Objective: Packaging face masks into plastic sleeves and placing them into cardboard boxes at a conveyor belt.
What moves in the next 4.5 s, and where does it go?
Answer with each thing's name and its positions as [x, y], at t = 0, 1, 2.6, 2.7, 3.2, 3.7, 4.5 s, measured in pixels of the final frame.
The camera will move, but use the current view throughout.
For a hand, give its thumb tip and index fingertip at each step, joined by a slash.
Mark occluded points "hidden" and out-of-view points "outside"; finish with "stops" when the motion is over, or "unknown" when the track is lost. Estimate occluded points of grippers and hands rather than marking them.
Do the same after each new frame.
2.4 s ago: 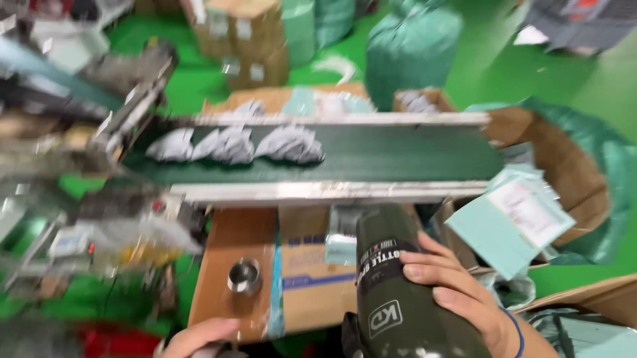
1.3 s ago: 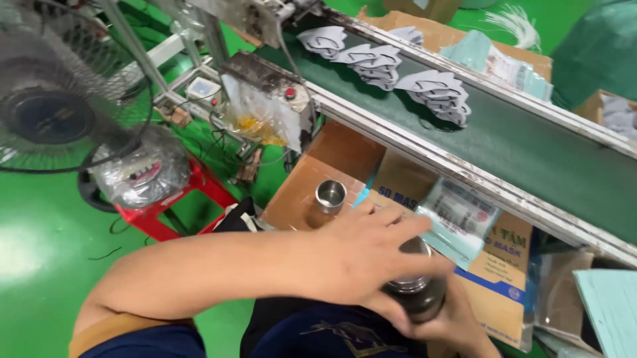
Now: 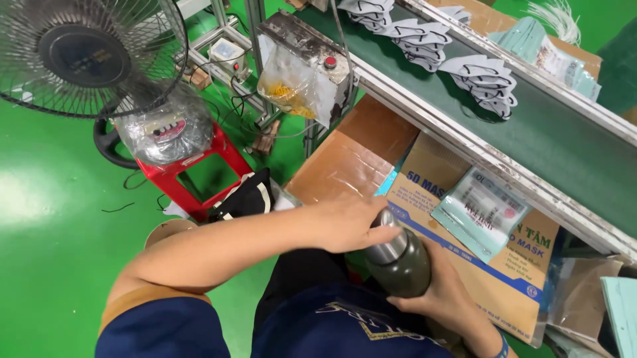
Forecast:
dark green thermos bottle: [398, 261] [239, 168] hidden [284, 151] stops
steel cup lid: [385, 237] [236, 166] hidden [283, 148] stops
stack of grey masks: [483, 83] [483, 83] [483, 83] [483, 83] [539, 119] [518, 168] [387, 239]
left hand: [396, 234]/[382, 208] [258, 184]/[243, 149] unknown
right hand: [394, 300]/[414, 233] [412, 288]/[396, 279] [583, 137]/[611, 136] [588, 140]/[597, 170] [535, 134]/[554, 133] [542, 200]/[571, 149] [388, 255]/[421, 218]

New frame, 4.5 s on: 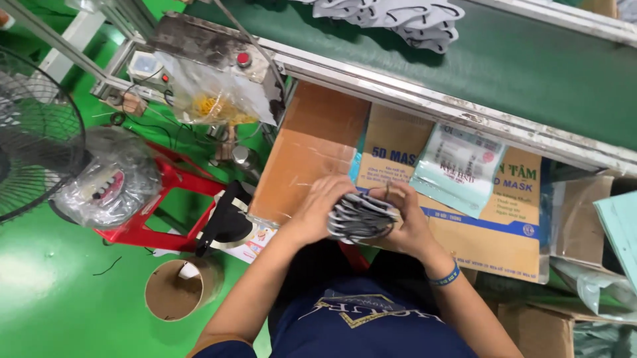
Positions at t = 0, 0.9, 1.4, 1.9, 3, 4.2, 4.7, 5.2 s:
stack of grey masks: [360, 217] [377, 205] [349, 245] [422, 252] [436, 216] [437, 277] outside outside
stack of grey masks: [418, 22] [418, 22] [418, 22] [418, 22] [418, 22] [418, 22] outside [512, 69]
teal plastic mask sleeve: [458, 169] [458, 169] [458, 169] [446, 170] [428, 218] [440, 271] outside outside
left hand: [351, 222]/[353, 186] [365, 227]/[365, 189] [340, 239]/[350, 216] [416, 255]/[429, 219] [410, 227]/[419, 220] [410, 255]/[405, 246] [416, 47]/outside [487, 110]/[476, 96]
right hand: [368, 231]/[387, 183] [379, 226]/[380, 202] [417, 218]/[412, 198] [431, 211]/[435, 199] [399, 256]/[404, 222] [452, 256]/[443, 245] outside [438, 144]/[477, 113]

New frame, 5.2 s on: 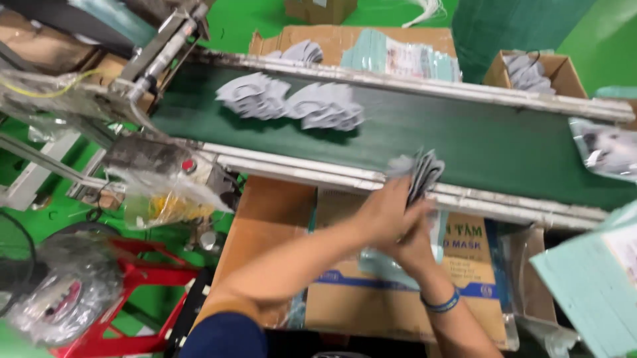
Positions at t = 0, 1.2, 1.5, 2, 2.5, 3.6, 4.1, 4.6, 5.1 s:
stack of grey masks: [418, 177] [324, 316] outside outside outside outside outside [507, 244] [563, 178]
stack of grey masks: [325, 106] [325, 106] [325, 106] [325, 106] [325, 106] [325, 106] [325, 106] [325, 106] [346, 114]
teal plastic mask sleeve: [398, 254] [398, 254] [398, 254] [351, 269] [356, 263] [363, 354] outside [511, 225] [549, 176]
left hand: [422, 197]/[412, 182] outside/[298, 290] outside/[291, 329] outside/[334, 354] outside/[345, 349] outside/[373, 349] outside/[339, 354] [375, 217]/[378, 181] [359, 117]/[360, 112]
right hand: [382, 234]/[413, 201] [325, 331]/[323, 314] [389, 283]/[404, 246] [367, 290]/[376, 273] [371, 292]/[369, 287] outside [369, 351]/[363, 342] [557, 217]/[548, 232] [429, 235]/[437, 213]

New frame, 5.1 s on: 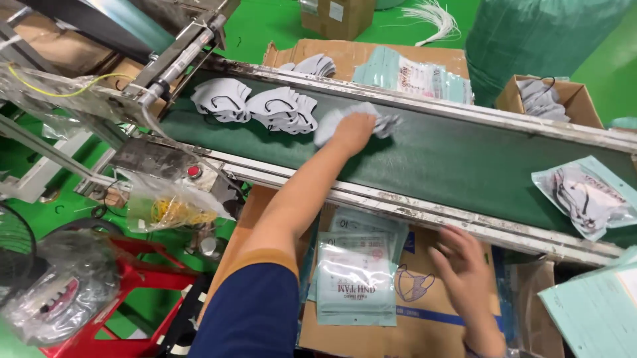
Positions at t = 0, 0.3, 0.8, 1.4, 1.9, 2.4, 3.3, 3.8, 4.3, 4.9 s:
stack of grey masks: [358, 123] [388, 234] [260, 316] [252, 342] [269, 351] outside [327, 343] [361, 356] outside [469, 275]
teal plastic mask sleeve: [355, 278] [355, 278] [355, 278] [355, 278] [355, 278] [354, 285] [375, 311] [356, 352] outside [479, 256]
left hand: [370, 128]/[372, 122] [395, 259]/[385, 216] [281, 326]/[281, 289] [280, 339]/[270, 296] outside/[273, 321] outside/[350, 343] [333, 335]/[335, 319] [349, 350]/[361, 345] outside [363, 251]/[361, 212]
right hand: [437, 250]/[447, 228] [362, 277]/[386, 240] [298, 333]/[305, 275] [287, 341]/[276, 297] [286, 356]/[285, 342] [369, 324]/[367, 315] [362, 331]/[360, 308] outside/[337, 357] outside [495, 265]/[497, 271]

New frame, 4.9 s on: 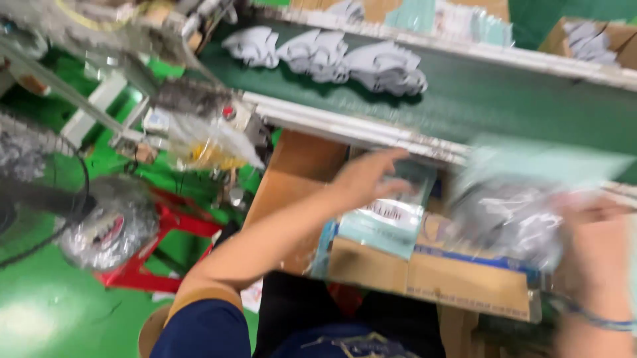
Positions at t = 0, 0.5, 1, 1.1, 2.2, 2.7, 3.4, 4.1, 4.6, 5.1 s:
stack of grey masks: [510, 221] [605, 149] [605, 149] [605, 149] [605, 149] [605, 149] [605, 149] [605, 149] [605, 149] hidden
stack of grey masks: [386, 69] [403, 57] [392, 194] [370, 226] [319, 301] [380, 292] [357, 234] [399, 301] [397, 331] [412, 316]
teal plastic mask sleeve: [523, 202] [603, 149] stops
teal plastic mask sleeve: [388, 211] [388, 211] [388, 211] [388, 211] [388, 211] [393, 204] [390, 221] [397, 299] [395, 323] [411, 308]
left hand: [403, 190]/[404, 152] [405, 73]/[406, 68] [385, 220]/[386, 201] [356, 247]/[349, 189] [315, 293]/[327, 268] [377, 296]/[385, 256] [364, 241]/[368, 227] [390, 313]/[401, 305] [379, 308]/[378, 285] [393, 289]/[385, 282]
right hand: [539, 212]/[540, 218] [488, 206]/[498, 190] [389, 229]/[394, 213] [378, 250]/[379, 234] [382, 262]/[379, 247] [397, 232]/[398, 219] [371, 248]/[373, 220] [372, 340]/[371, 304] [401, 303]/[398, 296] [440, 284]/[435, 280]

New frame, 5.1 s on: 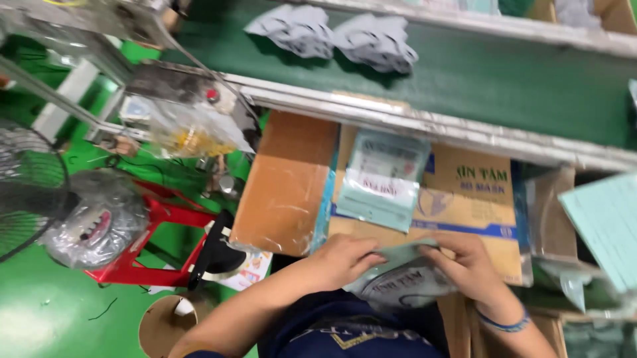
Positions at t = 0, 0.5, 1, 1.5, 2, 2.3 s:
stack of grey masks: [403, 283] [574, 77] stops
stack of grey masks: [376, 42] [366, 21] [430, 74] [366, 218] [338, 242] [341, 235]
teal plastic mask sleeve: [401, 275] [574, 76] stops
left hand: [383, 258]/[374, 253] [362, 66]/[379, 23] [410, 105]/[407, 89] [358, 246]/[362, 202] [338, 244]/[332, 207] [340, 257]/[336, 212]
right hand: [427, 249]/[422, 246] [551, 147]/[580, 128] [405, 167]/[442, 126] [364, 234]/[372, 208] [339, 252]/[344, 214] [355, 258]/[352, 223]

